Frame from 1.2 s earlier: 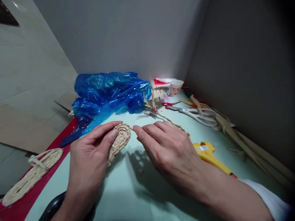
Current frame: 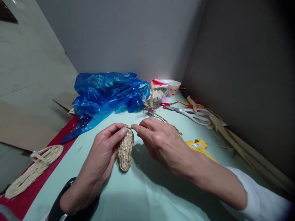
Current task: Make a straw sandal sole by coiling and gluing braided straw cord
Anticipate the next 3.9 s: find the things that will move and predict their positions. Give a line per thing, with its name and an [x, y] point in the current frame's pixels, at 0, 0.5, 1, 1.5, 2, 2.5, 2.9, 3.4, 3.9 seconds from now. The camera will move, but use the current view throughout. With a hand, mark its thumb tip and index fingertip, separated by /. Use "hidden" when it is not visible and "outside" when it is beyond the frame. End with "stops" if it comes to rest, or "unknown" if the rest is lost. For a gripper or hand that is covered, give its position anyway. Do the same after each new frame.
coiled straw sandal sole: [125, 149] [124, 153] [127, 155] [119, 147] [124, 145] [127, 136] [132, 127] [139, 118] [144, 114]
braided straw cord: [132, 128] [130, 131] [134, 131] [128, 128] [132, 131] [138, 125] [145, 119] hidden hidden
left hand: [132, 129]/[130, 128] [130, 129]/[128, 131] [133, 128]/[128, 125] [117, 121]/[113, 122] [118, 120]/[113, 126] [111, 118]/[121, 117] [139, 130]/[136, 120] [135, 130]/[132, 130] [122, 120]/[121, 118]
right hand: [147, 134]/[134, 135] [143, 138]/[132, 141] [142, 133]/[132, 130] [132, 144]/[132, 137] [133, 151]/[131, 153] [134, 144]/[132, 142] [139, 135]/[135, 135] [145, 125]/[142, 123] [145, 119]/[146, 118]

